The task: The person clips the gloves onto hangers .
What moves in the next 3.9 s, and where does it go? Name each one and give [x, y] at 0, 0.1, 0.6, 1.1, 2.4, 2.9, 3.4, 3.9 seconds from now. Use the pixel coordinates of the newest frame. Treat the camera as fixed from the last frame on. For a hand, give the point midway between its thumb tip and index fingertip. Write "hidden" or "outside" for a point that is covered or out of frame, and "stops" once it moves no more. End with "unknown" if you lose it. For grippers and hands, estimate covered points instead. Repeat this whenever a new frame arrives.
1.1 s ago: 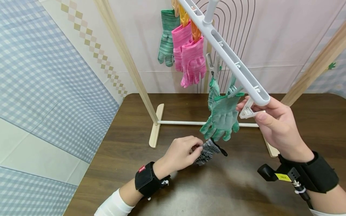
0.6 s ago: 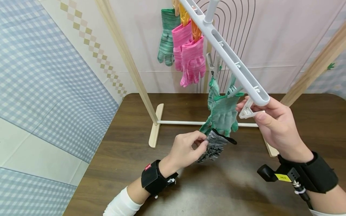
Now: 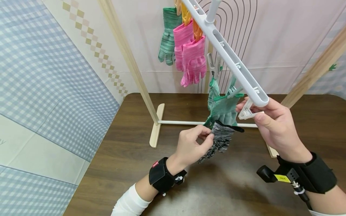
black and gray knit glove: [221, 139] [222, 137] [225, 132] [227, 133] [232, 131] [235, 130] stops
left hand: [212, 136] [213, 134] [216, 131] [219, 129] [226, 129] [230, 129] [234, 125] [234, 126]

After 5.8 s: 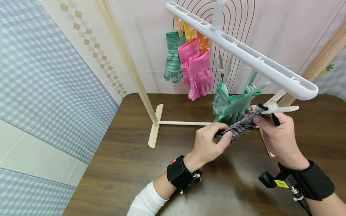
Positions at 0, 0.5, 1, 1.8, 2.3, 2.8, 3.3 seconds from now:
black and gray knit glove: [244, 125] [246, 127] [253, 123] [262, 114] [263, 106] stops
left hand: [230, 131] [228, 133] [226, 133] [224, 133] stops
right hand: [255, 114] [260, 115] [264, 111] [271, 100] [271, 92] stops

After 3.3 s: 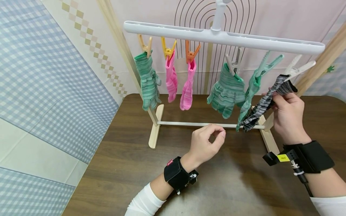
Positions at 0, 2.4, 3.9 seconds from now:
black and gray knit glove: [265, 104] [281, 109] [281, 109]
right hand: [273, 89] [318, 122] unknown

